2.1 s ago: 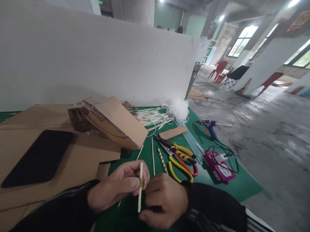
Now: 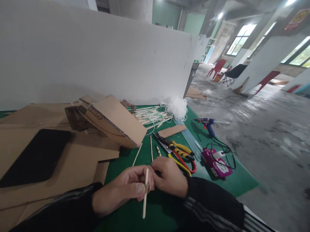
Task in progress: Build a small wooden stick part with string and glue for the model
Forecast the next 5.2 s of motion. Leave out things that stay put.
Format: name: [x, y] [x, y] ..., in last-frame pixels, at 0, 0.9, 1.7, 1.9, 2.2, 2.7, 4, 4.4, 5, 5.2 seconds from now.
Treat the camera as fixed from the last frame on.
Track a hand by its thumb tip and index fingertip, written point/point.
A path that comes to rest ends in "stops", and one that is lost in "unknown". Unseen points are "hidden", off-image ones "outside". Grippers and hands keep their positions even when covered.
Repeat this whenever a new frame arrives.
wooden stick with cardboard disc: [146, 191] [178, 205] [147, 181] [136, 166] [136, 165] [138, 165] [141, 168] [141, 170] [135, 166] [136, 170]
left hand: [148, 190]/[151, 190] [181, 204]/[179, 202] [148, 175]/[150, 176] [136, 161]/[139, 163] [135, 161]/[138, 161] [138, 161]/[141, 162] [142, 164]/[145, 167] [143, 166]/[145, 169] [135, 163]/[138, 163] [137, 167]/[139, 167]
right hand: [149, 169]/[158, 179] [147, 160]/[153, 168] [154, 155]/[158, 163] [156, 157]/[156, 164] [149, 168]/[151, 166] [150, 164]/[154, 166] [232, 124]/[234, 133] [282, 131]/[301, 125] [145, 226]/[160, 219] [144, 224]/[164, 216]

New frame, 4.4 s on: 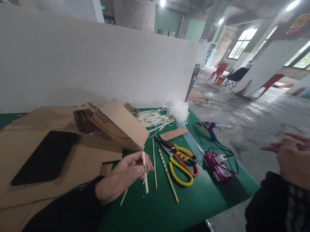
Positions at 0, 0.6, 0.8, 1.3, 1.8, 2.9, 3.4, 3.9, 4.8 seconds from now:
wooden stick with cardboard disc: [145, 171] [140, 167] [141, 171] [142, 173] [146, 180] [144, 179] [146, 186] [148, 183] [140, 166]
left hand: [148, 168]/[148, 170] [140, 164]/[143, 165] [142, 168]/[144, 169] [142, 170]/[145, 171] [147, 178]/[148, 178] [143, 176]/[145, 177] [149, 184]/[148, 183] [151, 179]/[151, 180] [140, 162]/[142, 163]
right hand: [285, 136]/[304, 130] [149, 226]/[163, 220] [148, 224]/[167, 217] [157, 214]/[169, 210] [148, 219]/[165, 209] [146, 222]/[164, 212] [145, 201]/[158, 200] [142, 206]/[153, 203] [141, 201]/[154, 200]

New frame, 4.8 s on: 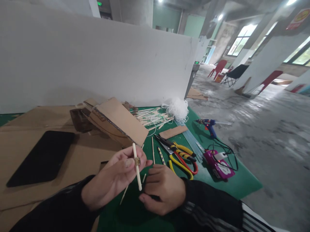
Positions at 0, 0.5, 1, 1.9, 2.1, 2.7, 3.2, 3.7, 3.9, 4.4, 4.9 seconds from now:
wooden stick with cardboard disc: [137, 166] [134, 162] [131, 159] [132, 155] [132, 156] [139, 163] [139, 162] [139, 162] [139, 163] [143, 166] [151, 179]
left hand: [137, 162]/[140, 162] [133, 158]/[134, 159] [130, 152]/[133, 154] [130, 151]/[131, 154] [131, 152]/[132, 154] [138, 158]/[141, 159] [138, 157]/[141, 159] [138, 158]/[141, 159] [140, 158]/[142, 158] [143, 161]/[144, 164] [153, 175]/[154, 177]
right hand: [140, 200]/[153, 199] [141, 196]/[154, 198] [149, 164]/[156, 178] [170, 139]/[159, 135] [171, 139]/[155, 143] [151, 164]/[148, 161] [161, 146]/[160, 153] [173, 161]/[180, 168] [175, 168]/[182, 170] [176, 172]/[181, 172] [164, 197]/[178, 185]

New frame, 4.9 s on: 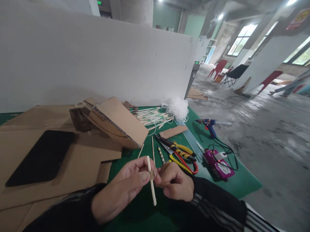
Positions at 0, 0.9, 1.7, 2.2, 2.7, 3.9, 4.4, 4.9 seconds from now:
wooden stick with cardboard disc: [152, 179] [146, 167] [149, 174] [141, 164] [137, 159] [138, 161] [140, 160] [144, 171]
left hand: [154, 175]/[154, 177] [147, 162]/[147, 164] [150, 168]/[151, 168] [142, 157]/[144, 159] [138, 155]/[139, 154] [138, 156]/[141, 157] [139, 155]/[141, 155] [146, 166]/[148, 169]
right hand: [164, 197]/[179, 185] [163, 196]/[176, 187] [154, 195]/[163, 195] [155, 182]/[162, 186] [155, 173]/[156, 174] [153, 166]/[153, 166] [179, 152]/[180, 154] [245, 136]/[274, 122]

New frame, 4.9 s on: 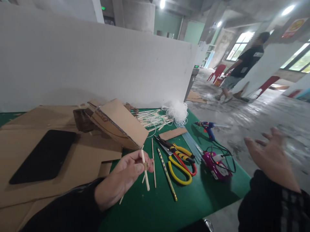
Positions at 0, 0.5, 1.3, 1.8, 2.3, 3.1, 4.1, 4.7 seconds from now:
wooden stick with cardboard disc: [145, 169] [149, 168] [154, 168] [153, 169] [152, 164] [149, 160] stops
left hand: [147, 165]/[148, 167] [149, 167]/[147, 164] [150, 172]/[151, 166] [150, 173]/[151, 168] [148, 168]/[152, 161] [147, 163]/[149, 158] stops
right hand: [242, 139]/[270, 125] [167, 156]/[162, 157] [159, 173]/[156, 168] [158, 173]/[155, 170] [156, 170]/[154, 164] [155, 162]/[152, 162] stops

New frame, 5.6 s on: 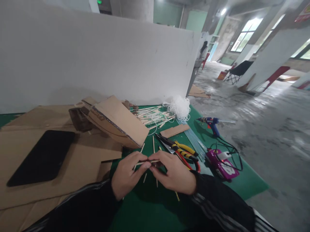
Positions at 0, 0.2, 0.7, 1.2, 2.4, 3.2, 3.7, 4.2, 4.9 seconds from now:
left hand: [148, 163]/[148, 164] [149, 163]/[148, 162] [147, 164]/[148, 163] [147, 161]/[148, 158] [146, 163]/[148, 160] [146, 164]/[147, 157] [146, 164]/[149, 158] [146, 164]/[149, 162] [145, 165]/[147, 157]
right hand: [153, 169]/[147, 162] [154, 166]/[147, 162] [154, 165]/[147, 164] [153, 162]/[149, 160] [154, 164]/[149, 161] stops

